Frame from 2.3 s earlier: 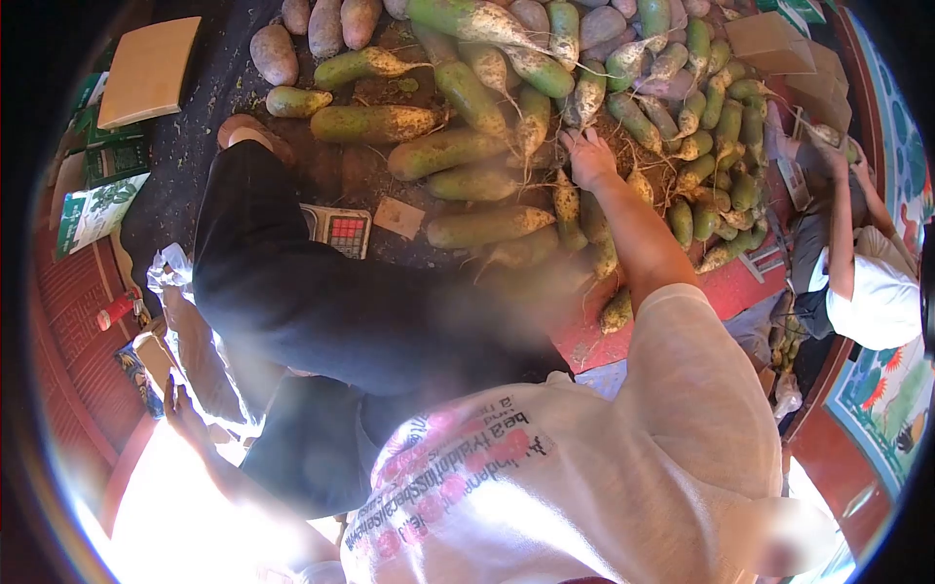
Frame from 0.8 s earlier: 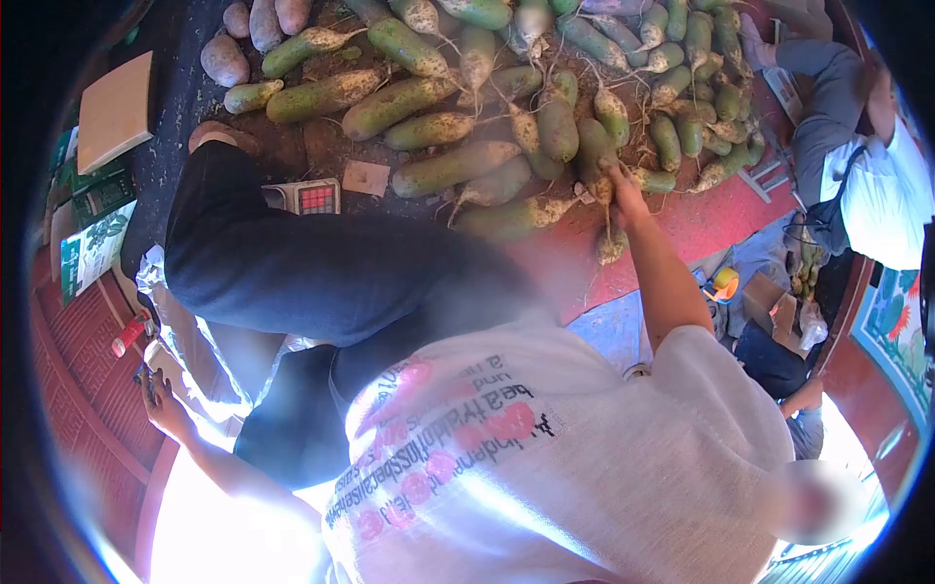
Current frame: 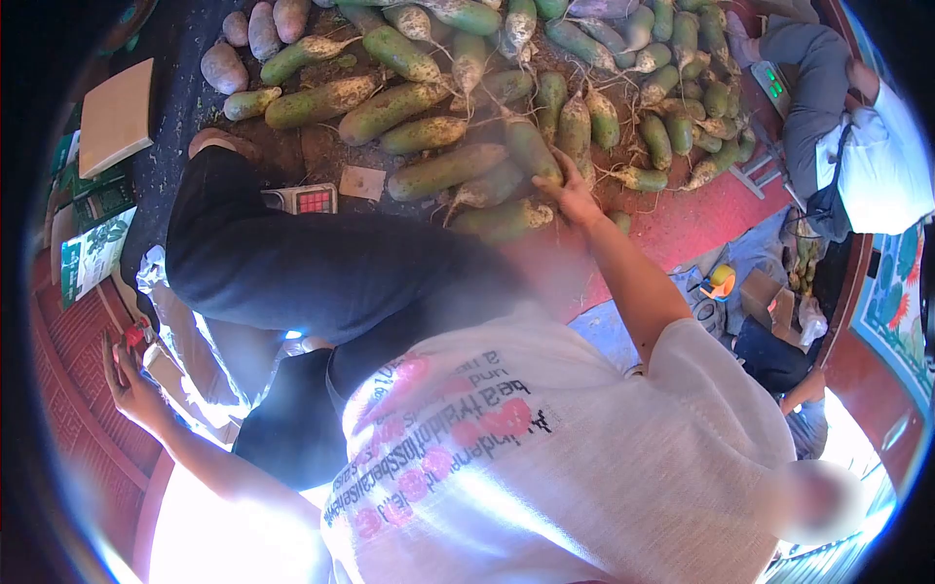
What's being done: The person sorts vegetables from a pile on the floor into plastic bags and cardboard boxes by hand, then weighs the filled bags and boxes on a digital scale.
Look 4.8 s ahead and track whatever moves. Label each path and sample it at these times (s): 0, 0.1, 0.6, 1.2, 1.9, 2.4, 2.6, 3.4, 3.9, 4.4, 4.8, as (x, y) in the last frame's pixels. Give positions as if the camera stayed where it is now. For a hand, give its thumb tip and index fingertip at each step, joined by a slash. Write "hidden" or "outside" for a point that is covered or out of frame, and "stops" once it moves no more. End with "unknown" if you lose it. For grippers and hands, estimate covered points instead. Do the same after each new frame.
plump green radish: (530, 150) (524, 152) (461, 118) (464, 155) (497, 157) (497, 129) (490, 130) (479, 147) outside (216, 328) (241, 305)
left hand: (118, 350)/(108, 334) (114, 334)/(104, 316) (369, 86)/(368, 72) (393, 124)/(412, 121) (434, 116)/(425, 126) (413, 122)/(390, 127) (418, 138)/(403, 123) (92, 331)/(87, 304) (153, 418)/(150, 409) (171, 393)/(159, 384) (162, 403)/(152, 395)
right hand: (536, 178)/(551, 149) (521, 182)/(539, 145) (502, 143)/(454, 105) (468, 192)/(461, 137) (494, 135)/(476, 151) (482, 131)/(494, 112) (490, 148)/(514, 121) (476, 160)/(467, 114) (243, 27)/outside (195, 352)/(179, 351) (213, 317)/(207, 325)

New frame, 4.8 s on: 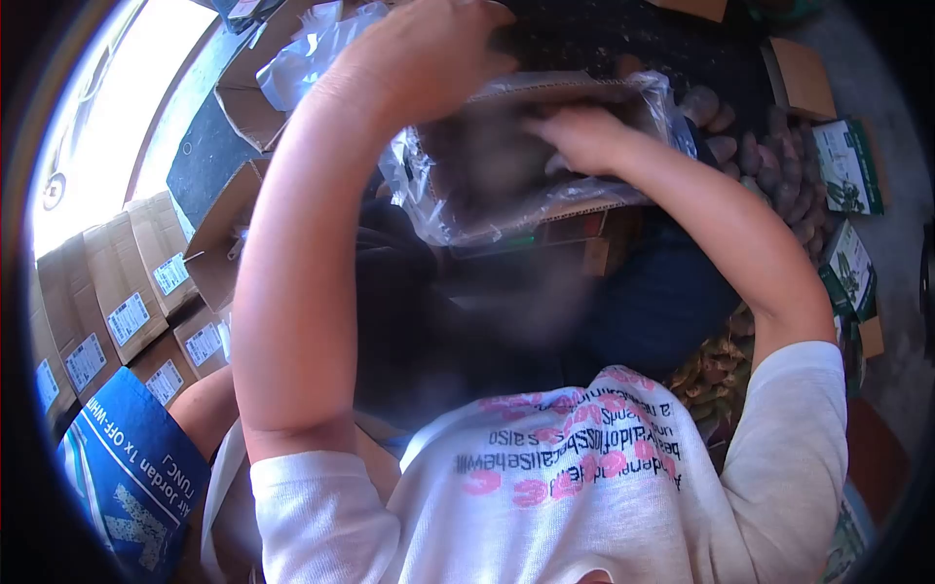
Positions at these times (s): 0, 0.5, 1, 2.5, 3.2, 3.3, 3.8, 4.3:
green radish with soiled tip: (694, 283) (694, 283) (694, 283) (694, 283) (694, 283) (694, 283) (694, 283) (698, 314)
left hand: (506, 55)/(505, 18) (437, 68)/(430, 27) (408, 62)/(416, 36) (476, 26)/(491, 4) (536, 107)/(520, 60) (535, 120)/(517, 65) (620, 130)/(623, 89) (759, 183)/(764, 149)
right hand: (562, 165)/(527, 130) (801, 237)/(799, 232) (745, 302)/(756, 289) (508, 121)/(514, 113) (669, 344)/(675, 332) (656, 359)/(662, 349) (689, 298)/(706, 301) (710, 327)/(695, 309)

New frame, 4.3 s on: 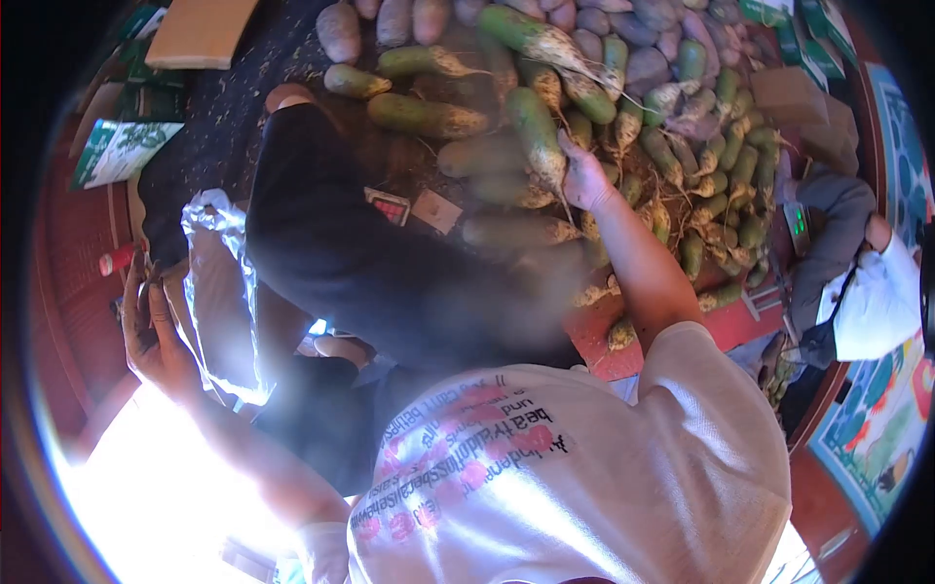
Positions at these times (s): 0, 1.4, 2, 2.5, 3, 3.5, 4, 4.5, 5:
green radish with soiled tip: (538, 137) (596, 232) hidden hidden hidden hidden hidden hidden hidden
oval green radish: hidden (636, 227) (623, 210) (520, 115) (100, 243) (235, 290) (244, 307) (267, 297) hidden
left hand: (150, 290)/(139, 264) (162, 307)/(147, 278) (632, 259)/(652, 181) (428, 86)/(496, 79) (103, 272)/(111, 248) (159, 334)/(158, 323) (165, 356)/(159, 344) (181, 380)/(176, 366) (194, 392)/(188, 379)
right hand: (560, 132)/(535, 135) (640, 230)/(642, 228) (691, 212)/(636, 218) (518, 179)/(526, 74) (113, 286)/(89, 229) (217, 317)/(195, 307) (213, 314)/(204, 319) (456, 8)/outside outside

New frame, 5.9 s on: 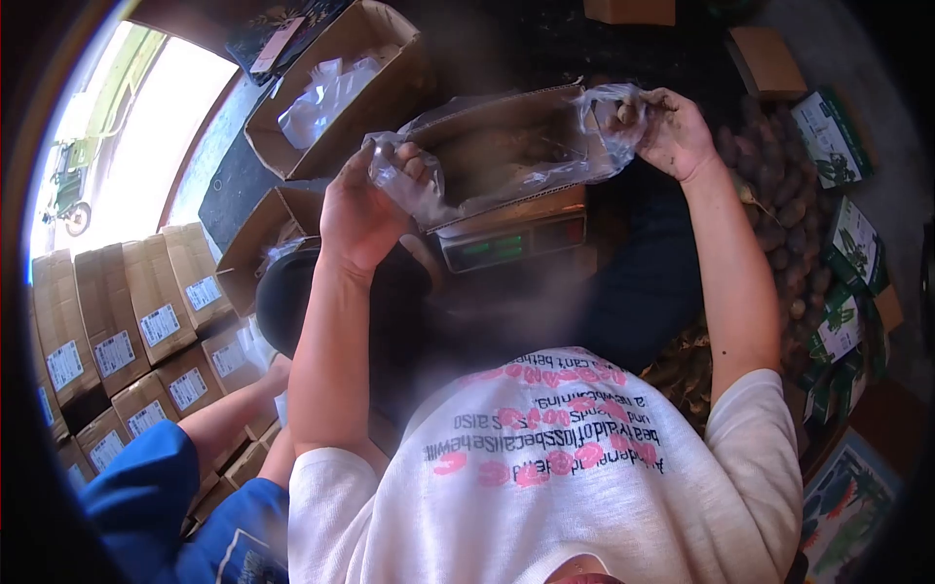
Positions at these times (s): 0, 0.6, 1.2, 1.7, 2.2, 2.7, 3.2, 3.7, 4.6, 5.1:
clear plastic bag of radishes: (504, 150) (488, 157) (500, 153) (508, 165) (491, 162) (505, 150) (502, 174) (479, 180) (487, 174) (488, 174)
cardboard box with tied bag: (266, 241) (266, 241) (266, 241) (266, 241) (266, 241) (266, 241) (266, 241) (266, 241) (281, 294) (373, 443)
left hand: (360, 153)/(400, 136) (435, 144)/(430, 118) (390, 140)/(397, 146) (433, 144)/(435, 135) (425, 153)/(412, 133) (466, 148)/(465, 150) (483, 182)/(459, 190) (393, 159)/(375, 146) (287, 339)/(292, 339) (372, 483)/(373, 477)
right hand: (651, 98)/(632, 101) (492, 153)/(488, 102) (575, 113)/(574, 120) (576, 135)/(563, 125) (564, 132)/(552, 106) (525, 121)/(527, 123) (529, 166)/(540, 152) (506, 167)/(508, 156) (544, 197)/(530, 183) (551, 199)/(537, 182)

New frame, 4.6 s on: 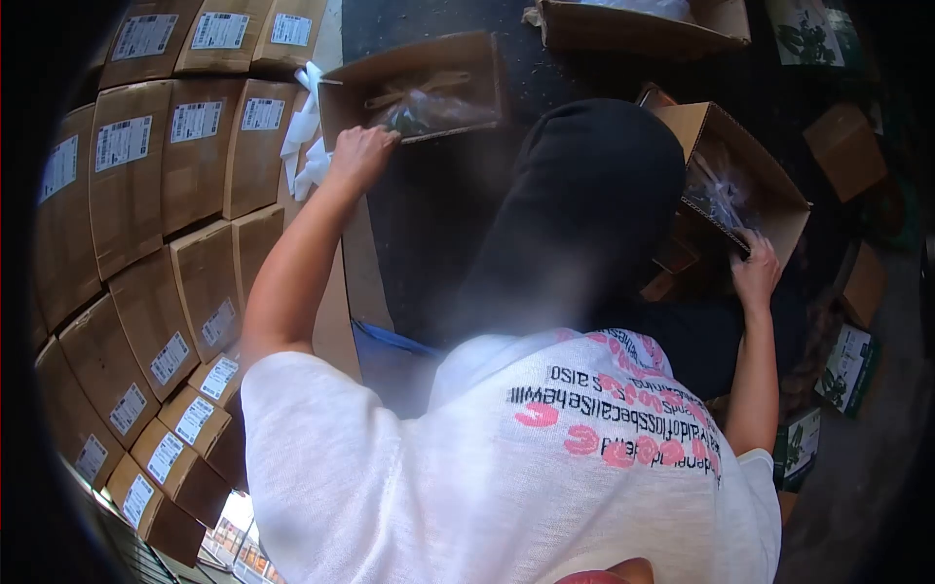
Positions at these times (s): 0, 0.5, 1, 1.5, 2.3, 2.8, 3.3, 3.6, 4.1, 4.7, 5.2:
cardboard box with bagged radishes: (726, 187) (729, 188) (735, 194) (727, 184) outside (340, 267) (373, 255) hidden hidden hidden hidden
clear plastic bag of radishes: (716, 190) (715, 190) (733, 198) (727, 193) outside (350, 272) (364, 271) hidden hidden hidden hidden
cardboard box with tied bag: (415, 91) (368, 303) (375, 325) (375, 325) (375, 325) hidden hidden hidden hidden hidden hidden
left hand: (385, 142)/(388, 144) (338, 345)/(341, 339) (331, 308)/(328, 299) (715, 142)/(713, 115) outside (275, 275)/(284, 263) (332, 68)/(343, 48) (817, 24)/(826, 31) (811, 149)/(812, 142) (879, 194)/(884, 202) (881, 182)/(880, 181)
right hand: (737, 249)/(739, 231) (739, 255)/(744, 236) (779, 252)/(799, 242) (781, 253)/(785, 241) (773, 36)/(765, 20) (380, 246)/(372, 232) (844, 143)/(846, 122) (844, 173)/(845, 166) (838, 274)/(839, 269) (846, 287)/(846, 279) (855, 306)/(857, 304)

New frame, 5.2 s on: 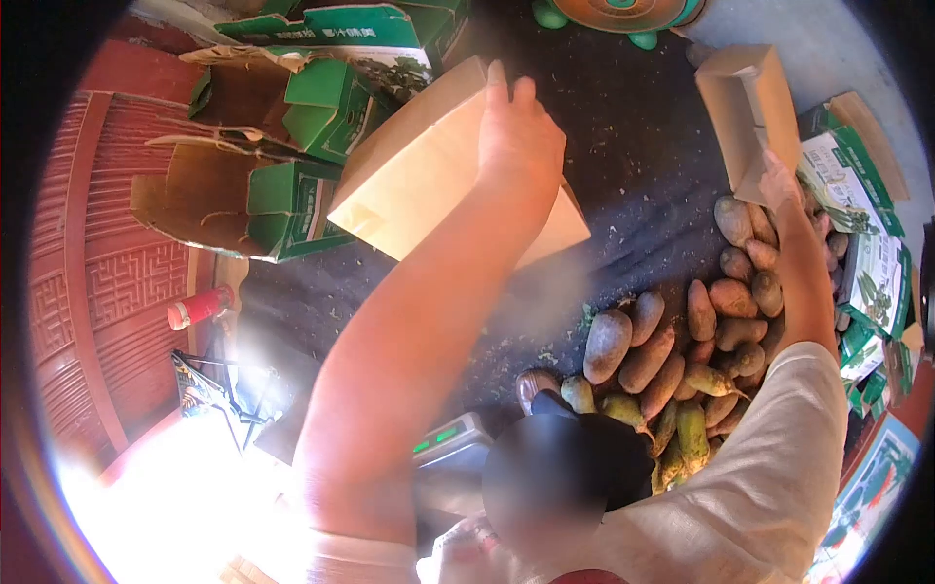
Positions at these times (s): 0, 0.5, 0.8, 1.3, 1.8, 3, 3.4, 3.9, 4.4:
empty brown cardboard box: (446, 168) (432, 281) (403, 414) (431, 527) (459, 530) stops
empty brown cardboard box: (749, 123) (834, 185) (739, 274) (450, 430) (424, 410) (441, 400) stops
empty clear plastic bag: hidden hidden hidden hidden hidden (283, 534) (296, 554) outside outside
left hand: (524, 152)/(530, 127) (335, 417)/(344, 413) (336, 520)/(338, 520) outside outside/(424, 582) (295, 504)/(267, 493) (297, 482)/(285, 469) (344, 572)/(294, 549) outside/(299, 579)
right hand: (774, 186)/(773, 170) (798, 236)/(786, 202) (701, 337)/(700, 302) (429, 538)/(416, 537) (407, 495)/(404, 490) (265, 572)/(258, 566) outside outside outside/(244, 570)

